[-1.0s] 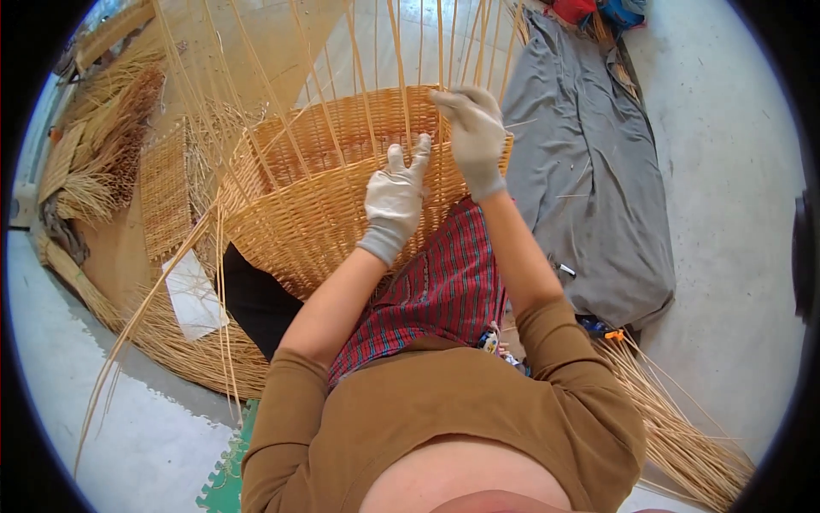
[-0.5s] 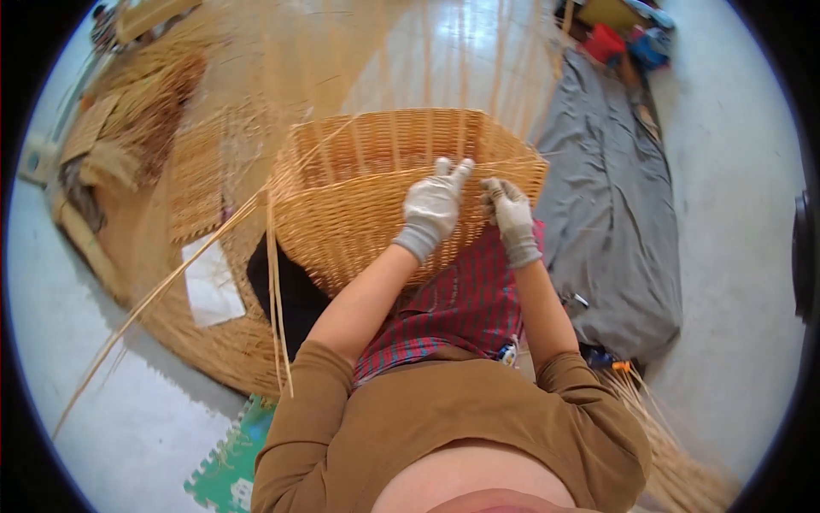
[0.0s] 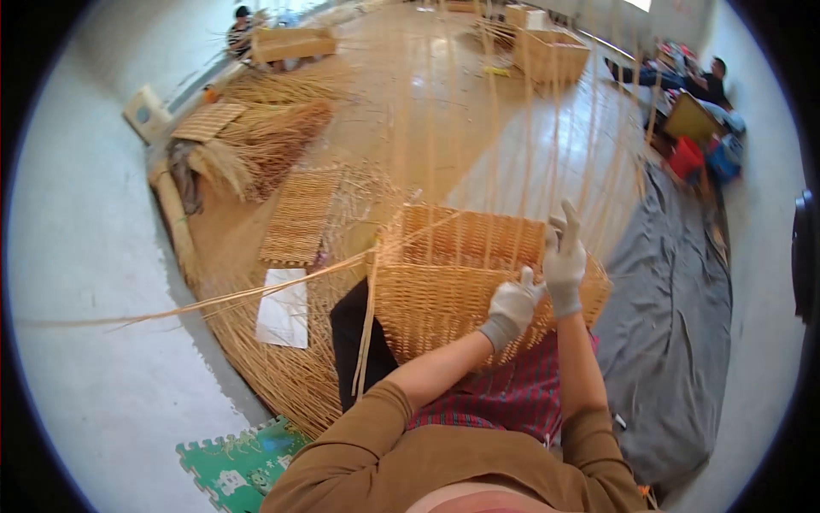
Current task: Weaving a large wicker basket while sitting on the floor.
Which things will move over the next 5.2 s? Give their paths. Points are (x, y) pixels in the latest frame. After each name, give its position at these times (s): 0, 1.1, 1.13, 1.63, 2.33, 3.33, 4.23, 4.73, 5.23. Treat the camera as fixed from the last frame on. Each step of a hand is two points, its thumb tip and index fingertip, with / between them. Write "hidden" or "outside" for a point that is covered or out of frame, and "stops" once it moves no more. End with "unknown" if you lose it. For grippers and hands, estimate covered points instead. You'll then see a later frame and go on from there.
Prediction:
large wicker basket: (474, 282) (504, 278) (504, 278) (495, 275) (489, 283) (488, 293) (472, 296) (460, 282) (481, 284)
long wicker weaving strands: (231, 298) (205, 277) (204, 279) (205, 272) (223, 289) (254, 285) (254, 285) (274, 293) (276, 304)
left hand: (524, 299)/(540, 278) (386, 279)/(381, 254) (386, 278)/(381, 253) (390, 276)/(387, 250) (377, 279)/(373, 256) (461, 297)/(469, 258) (390, 274)/(382, 266) (372, 266)/(368, 251) (405, 256)/(394, 246)
right hand: (555, 233)/(565, 207) (415, 248)/(420, 243) (415, 248)/(419, 243) (416, 217)/(457, 202) (447, 233)/(431, 228) (500, 245)/(493, 221) (522, 295)/(529, 272) (362, 319)/(355, 310) (425, 220)/(419, 196)

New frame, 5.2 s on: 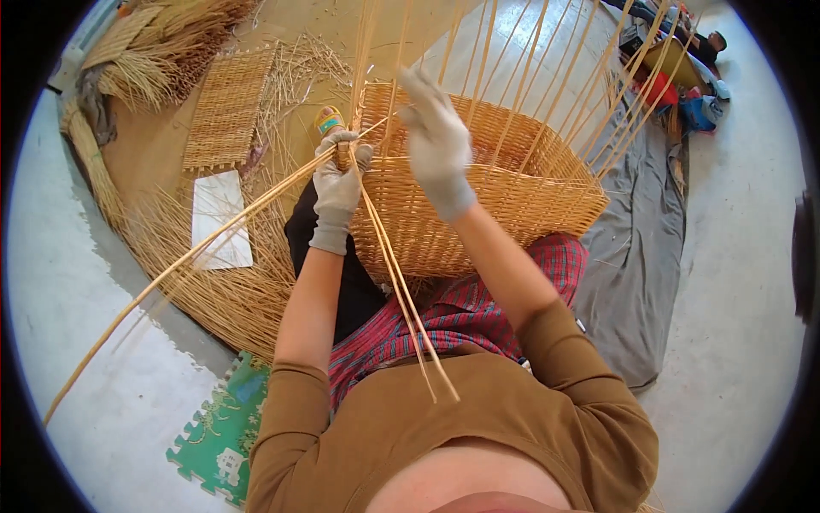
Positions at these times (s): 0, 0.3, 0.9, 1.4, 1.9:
large wicker basket: (468, 186) (465, 184) (466, 193) (483, 198) (486, 200)
long wicker weaving strands: (211, 239) (201, 232) (176, 214) stops
left hand: (371, 150)/(356, 138) (366, 146)/(350, 131) (421, 132)/(400, 142) (438, 141)/(418, 150) (472, 192)/(493, 156)
right hand: (411, 106)/(408, 76) (465, 182)/(463, 153) (454, 172)/(454, 139) (466, 102)/(475, 59) (532, 137)/(539, 117)

